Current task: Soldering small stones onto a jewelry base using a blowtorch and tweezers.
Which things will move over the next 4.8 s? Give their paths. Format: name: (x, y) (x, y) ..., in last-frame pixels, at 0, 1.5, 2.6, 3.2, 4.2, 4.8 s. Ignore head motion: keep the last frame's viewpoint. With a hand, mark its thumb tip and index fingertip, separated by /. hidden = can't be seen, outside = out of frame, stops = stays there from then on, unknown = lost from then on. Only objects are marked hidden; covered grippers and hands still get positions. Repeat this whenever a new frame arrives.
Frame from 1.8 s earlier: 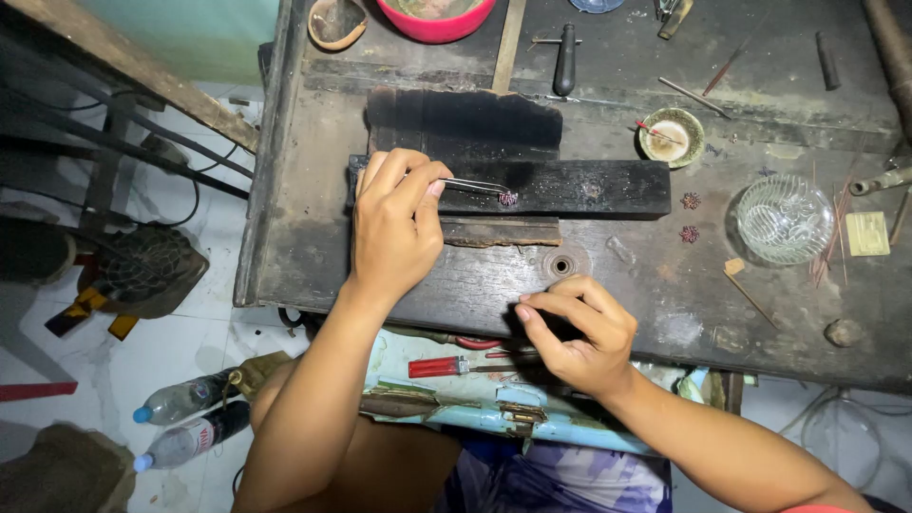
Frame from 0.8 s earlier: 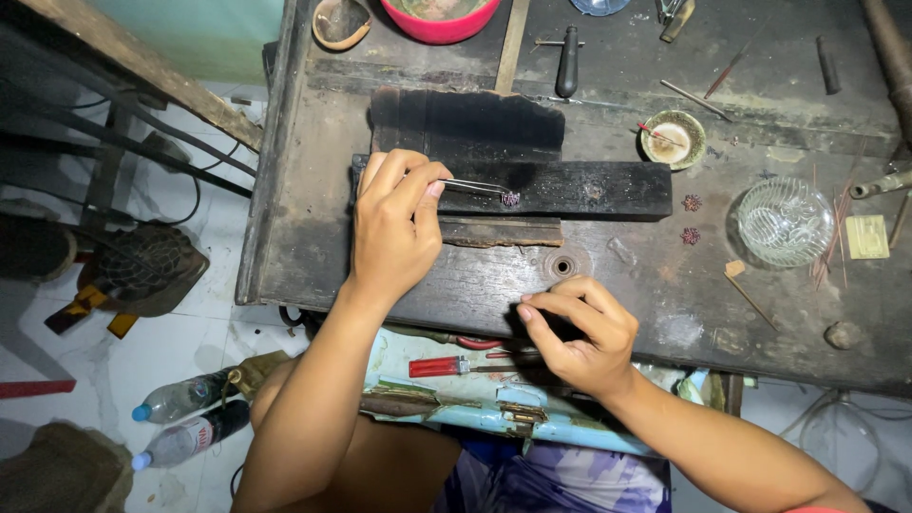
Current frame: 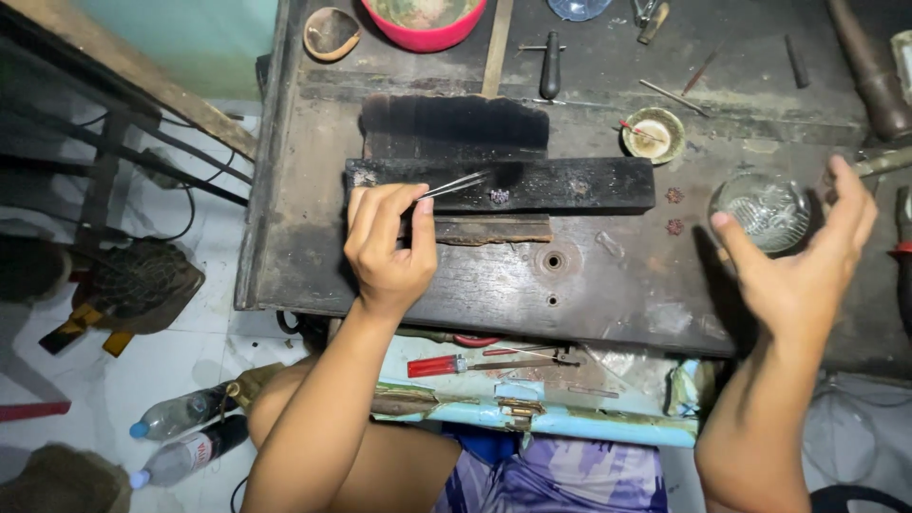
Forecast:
metal tweezers: (446, 187) (498, 304) (502, 302) (503, 301) (463, 275) (424, 225)
ribbed clear glass bowl: (761, 214) (552, 278) (550, 278) (549, 279) (761, 194) (754, 184)
left hand: (419, 199)/(424, 192) (504, 300)/(495, 301) (509, 299)/(504, 298) (508, 299)/(503, 300) (468, 275)/(461, 274) (436, 217)/(427, 222)
right hand: (723, 219)/(839, 157) (528, 313)/(577, 234) (529, 312)/(571, 238) (529, 313)/(570, 239) (706, 205)/(841, 154) (708, 199)/(832, 146)

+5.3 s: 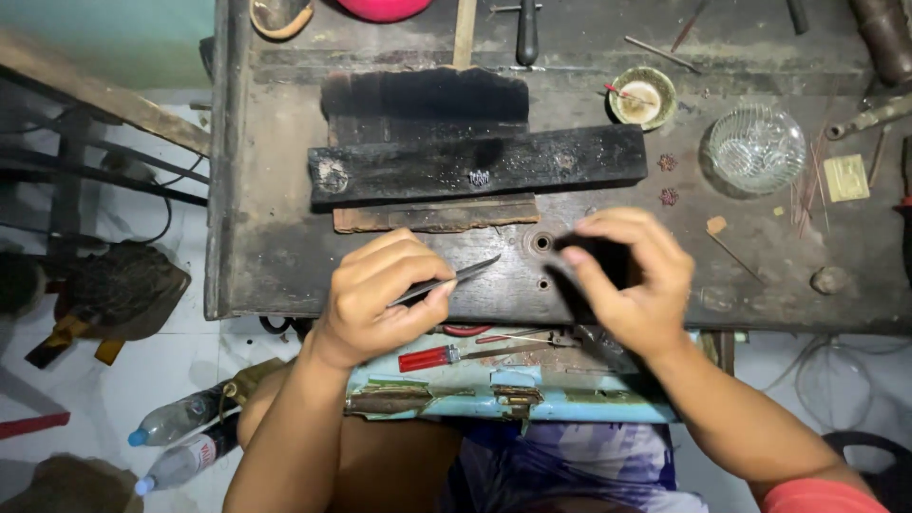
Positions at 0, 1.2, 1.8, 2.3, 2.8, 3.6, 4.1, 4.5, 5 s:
metal tweezers: (446, 279) (426, 207) (428, 204) (428, 204) (428, 203) (423, 209) (464, 266) (451, 277) (451, 277)
left hand: (456, 278)/(453, 281) (430, 197)/(428, 200) (430, 194)/(430, 197) (432, 195)/(431, 197) (432, 193)/(431, 198) (426, 197)/(425, 202) (449, 281)/(445, 264) (129, 203)/(117, 184) (128, 291)/(146, 286)
right hand: (565, 246)/(581, 234) (524, 269)/(527, 267) (524, 270)/(527, 268) (524, 269)/(527, 267) (525, 269)/(528, 267) (525, 270)/(528, 268) (528, 284)/(531, 284) (527, 298)/(533, 296) (468, 455)/(470, 456)

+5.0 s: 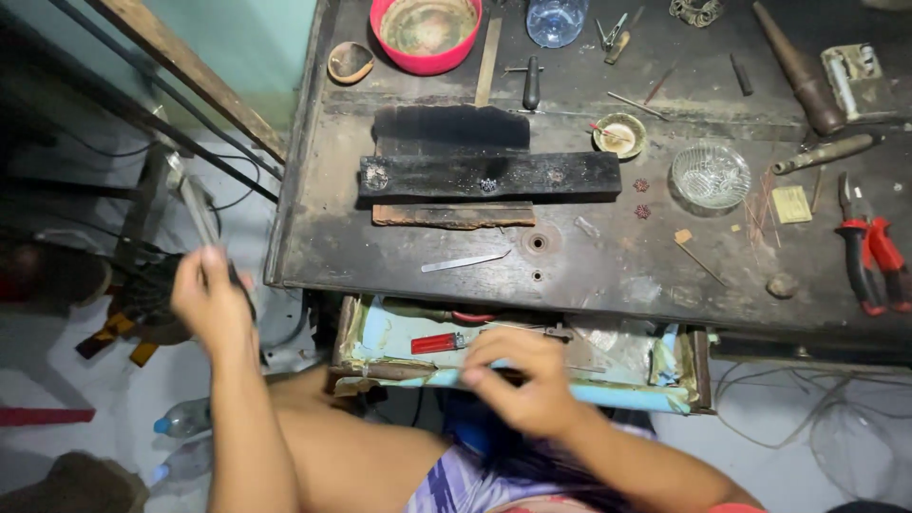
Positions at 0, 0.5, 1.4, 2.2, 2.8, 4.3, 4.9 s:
metal tweezers: (465, 261) (465, 261) (465, 261) (465, 261) (465, 261) (544, 170) (532, 211)
blowtorch with bent nozzle: (208, 235) (289, 343) (537, 348) (516, 338) (438, 289) (441, 280) (444, 280)
red lighter: (437, 342) (437, 342) (468, 319) (495, 276) (391, 336) stops
left hand: (209, 253)/(222, 253) (354, 392)/(359, 379) (469, 335)/(468, 337) (494, 262)/(509, 302) (433, 341)/(431, 324) (434, 324)/(429, 313) (436, 327)/(431, 314)
right hand: (463, 369)/(465, 373) (380, 424)/(383, 421) (521, 418)/(538, 363) (496, 415)/(527, 357) (445, 394)/(454, 311) (567, 193)/(571, 192) (539, 225)/(544, 231)

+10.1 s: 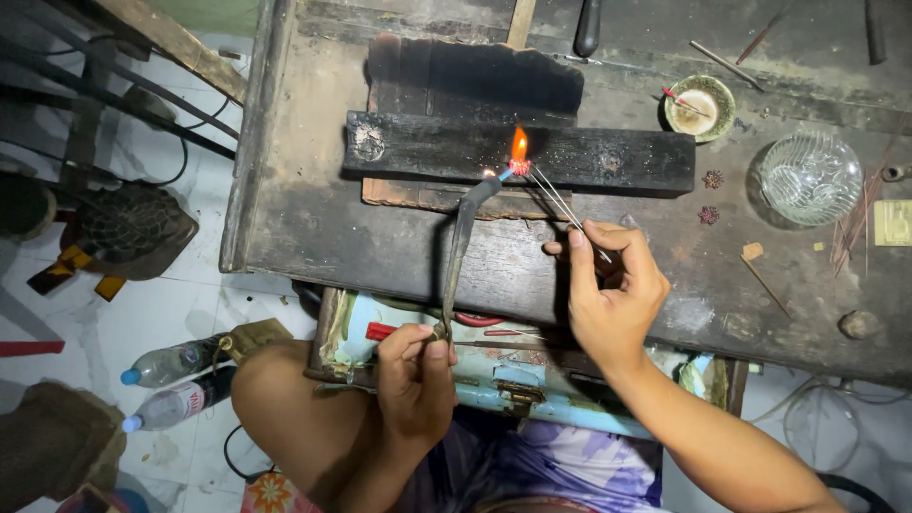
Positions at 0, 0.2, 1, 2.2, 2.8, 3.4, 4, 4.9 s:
metal tweezers: (563, 208) (562, 207) (561, 206) (561, 206) (563, 207) (566, 208) (541, 239) (525, 286)
blowtorch with bent nozzle: (450, 288) (448, 289) (450, 285) (450, 285) (449, 285) (448, 287) (122, 320) hidden
left hand: (435, 351)/(427, 332) (434, 354)/(424, 337) (436, 349)/(426, 331) (437, 349)/(430, 331) (436, 347)/(428, 329) (435, 348)/(427, 330) (124, 365)/(112, 339) (198, 191)/(177, 178)
right hand: (580, 234)/(585, 242) (581, 234)/(586, 242) (580, 234)/(586, 240) (580, 232)/(589, 238) (583, 232)/(588, 239) (583, 232)/(589, 238) (570, 263)/(574, 264) (537, 305)/(548, 321)

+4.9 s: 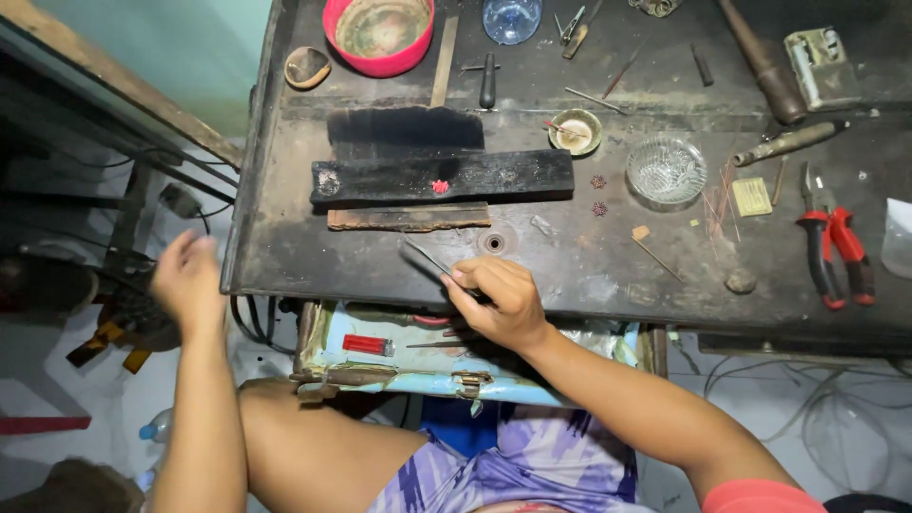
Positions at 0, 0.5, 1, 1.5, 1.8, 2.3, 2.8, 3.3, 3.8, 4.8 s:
metal tweezers: (435, 262) (436, 261) (438, 256) (443, 255) (455, 245) (404, 140) (379, 168) (393, 171) stops
left hand: (210, 241)/(194, 233) (471, 424)/(458, 415) (554, 358)/(549, 352) (493, 458)/(505, 444) (456, 301)/(455, 281) (366, 161)/(389, 145) (353, 171)/(364, 171) (369, 168)/(381, 170) (373, 169)/(384, 167) (365, 172)/(378, 175)
right hand: (446, 276)/(456, 287) (447, 277)/(465, 292) (449, 274)/(465, 288) (452, 274)/(469, 286) (463, 267)/(481, 283) (429, 290)/(431, 282) (414, 286)/(417, 284) stops

